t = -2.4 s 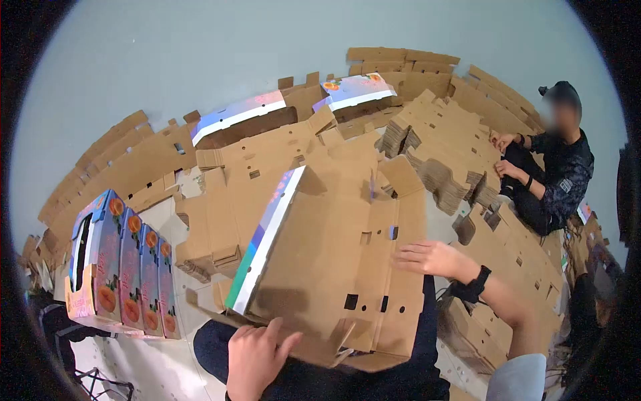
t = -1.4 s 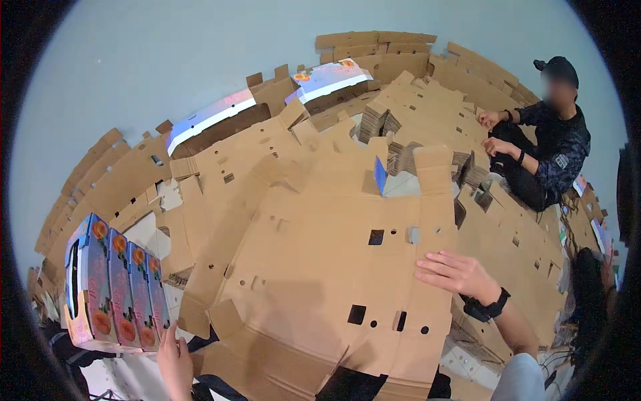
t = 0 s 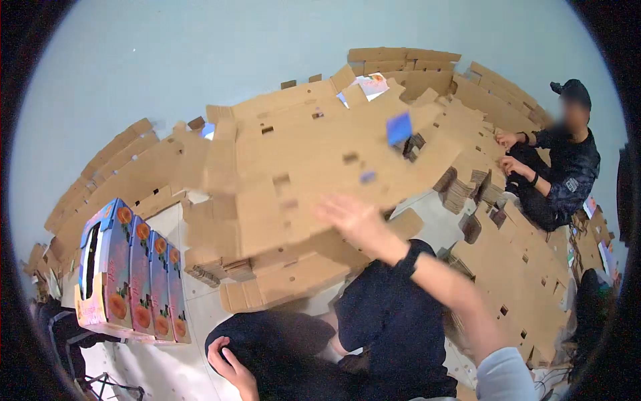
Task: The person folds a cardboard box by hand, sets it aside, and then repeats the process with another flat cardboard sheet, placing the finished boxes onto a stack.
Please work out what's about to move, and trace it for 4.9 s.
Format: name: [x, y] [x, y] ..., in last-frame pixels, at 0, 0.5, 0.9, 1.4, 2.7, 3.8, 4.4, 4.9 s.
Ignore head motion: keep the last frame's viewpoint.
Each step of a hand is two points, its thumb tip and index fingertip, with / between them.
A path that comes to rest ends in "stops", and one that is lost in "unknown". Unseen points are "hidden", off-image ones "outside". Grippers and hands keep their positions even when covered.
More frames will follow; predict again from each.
printed cardboard peach box: [316, 162] [304, 205] [307, 207] [308, 205] [319, 179] [301, 203] [301, 204] [295, 203]
left hand: [225, 348]/[224, 341] [236, 317]/[231, 309] [250, 286]/[238, 279] [263, 301]/[241, 283] [247, 255]/[223, 221] [266, 312]/[251, 280] [265, 314]/[249, 281] [259, 304]/[241, 278]
right hand: [338, 220]/[316, 207] [328, 276]/[310, 268] [329, 277]/[311, 269] [356, 264]/[341, 253] [447, 124]/[447, 127] [404, 206]/[405, 204] [380, 172]/[376, 154] [376, 224]/[379, 218]

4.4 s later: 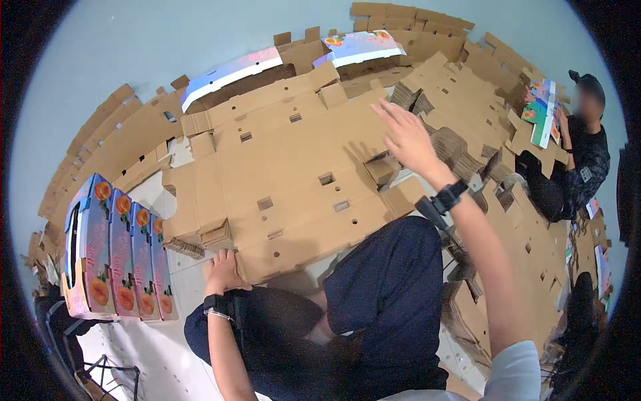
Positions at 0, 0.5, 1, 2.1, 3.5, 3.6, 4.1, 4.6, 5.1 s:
printed cardboard peach box: [290, 166] [282, 166] [284, 165] [280, 154] stops
printed cardboard peach box: [87, 248] [87, 248] [87, 247] [248, 166] [276, 192] [271, 197] [278, 207] [329, 302] [325, 296]
left hand: [249, 291]/[232, 254] [242, 281]/[222, 252] [85, 282]/[81, 281] [281, 213]/[271, 221] [177, 266]/[196, 282] [195, 262]/[215, 263] [225, 249]/[228, 249] [216, 225]/[215, 217] [235, 230]/[239, 238]
right hand: [384, 134]/[380, 111] [375, 192]/[379, 185] [372, 200]/[379, 189] [362, 181]/[365, 170] [370, 204]/[370, 228] [375, 248]/[379, 259] [364, 285]/[344, 270] [417, 295]/[404, 291] [358, 242]/[364, 233]

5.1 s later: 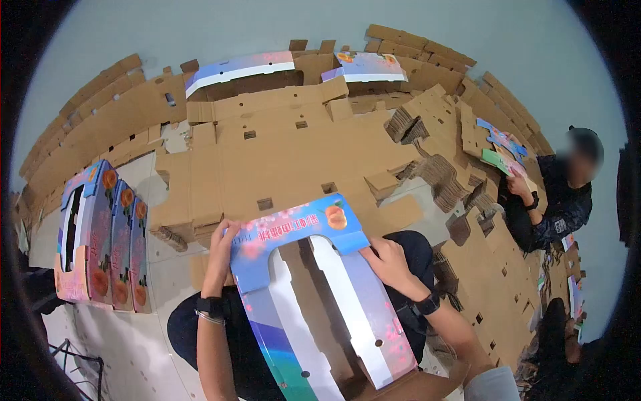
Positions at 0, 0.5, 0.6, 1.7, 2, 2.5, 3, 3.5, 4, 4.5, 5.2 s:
printed cardboard peach box: [320, 301] [325, 298] [324, 302] [329, 314] [328, 310] [333, 307] [344, 310] [356, 298] [374, 295] [348, 244] [310, 171]
left hand: [237, 224]/[239, 233] [232, 220]/[242, 226] [233, 221]/[248, 225] [222, 217]/[258, 228] [226, 219]/[254, 219] [247, 229]/[254, 234] [248, 249]/[213, 220] [253, 362]/[216, 319] [286, 374]/[272, 373] [111, 315]/[110, 307] [255, 286]/[241, 245]
right hand: [361, 249]/[365, 241] [393, 230]/[381, 211] [359, 256]/[341, 231] [309, 290]/[298, 281] [303, 219]/[278, 189] [306, 221]/[282, 198] [363, 230]/[343, 207] [437, 245]/[430, 238] [449, 270]/[439, 270] [437, 243]/[426, 250] [328, 242]/[314, 248]

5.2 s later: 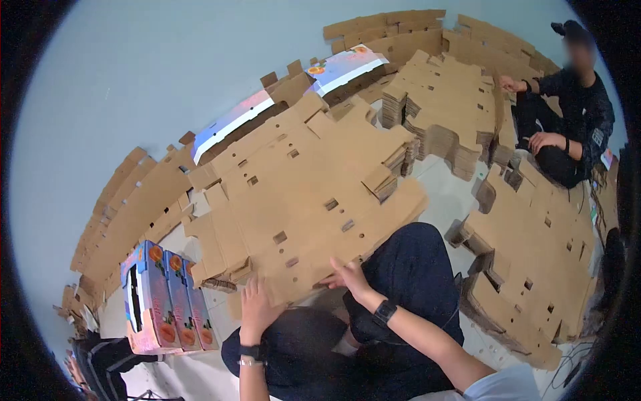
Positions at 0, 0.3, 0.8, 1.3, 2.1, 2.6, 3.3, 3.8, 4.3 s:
printed cardboard peach box: [301, 200] [296, 199] [294, 194] [291, 195] [281, 203] [275, 203] [295, 196] [295, 193] [289, 196]
right hand: [334, 257]/[327, 264] [356, 256]/[350, 264] [411, 205]/[409, 189] [401, 191]/[388, 181] [303, 210]/[298, 199] [249, 278]/[252, 271] [395, 194]/[384, 180] [417, 177]/[416, 165] [437, 234]/[436, 226]

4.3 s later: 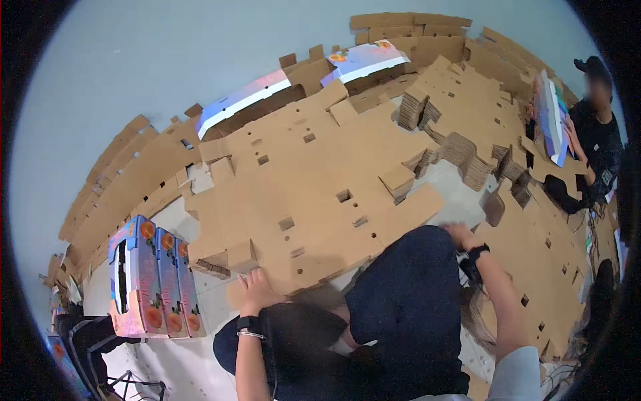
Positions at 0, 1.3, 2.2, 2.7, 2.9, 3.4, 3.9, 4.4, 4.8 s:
printed cardboard peach box: [134, 278] [143, 259] [326, 237] [330, 257] [320, 280] [326, 312] [331, 312] stops
left hand: [288, 300]/[257, 271] [144, 313]/[123, 301] [279, 278]/[268, 259] [281, 292]/[272, 288] [279, 323]/[274, 329] [287, 372]/[288, 386] [289, 324]/[266, 298] [291, 316]/[261, 292] [276, 311]/[260, 296]
right hand: [443, 240]/[443, 231] [461, 306]/[463, 298] [382, 276]/[381, 261] [395, 275]/[396, 288] [384, 295]/[388, 299] [395, 338]/[403, 340] [360, 258]/[361, 235] [371, 227]/[367, 235] [363, 242]/[365, 240]

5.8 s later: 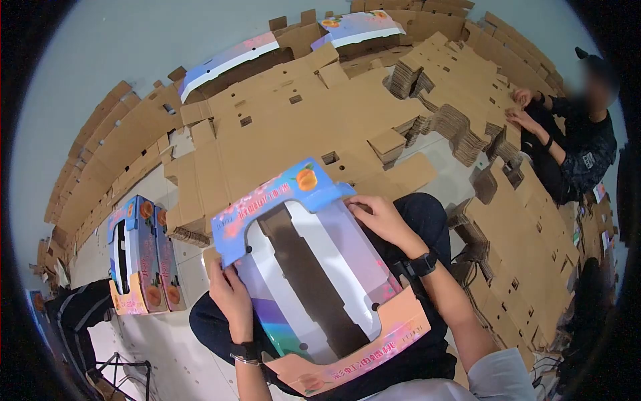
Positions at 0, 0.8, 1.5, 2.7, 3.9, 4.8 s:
printed cardboard peach box: [312, 278] [312, 274] [311, 273] [324, 299] [330, 304] [335, 294]
left hand: [229, 264]/[226, 262] [216, 205]/[195, 177] [213, 205]/[213, 193] [310, 282]/[327, 255] [309, 283]/[328, 259] [225, 303]/[216, 265]
right hand: [352, 209]/[348, 205] [352, 209]/[349, 205] [350, 212]/[347, 204] [426, 376]/[392, 341] [409, 370]/[386, 348] [447, 250]/[446, 221]

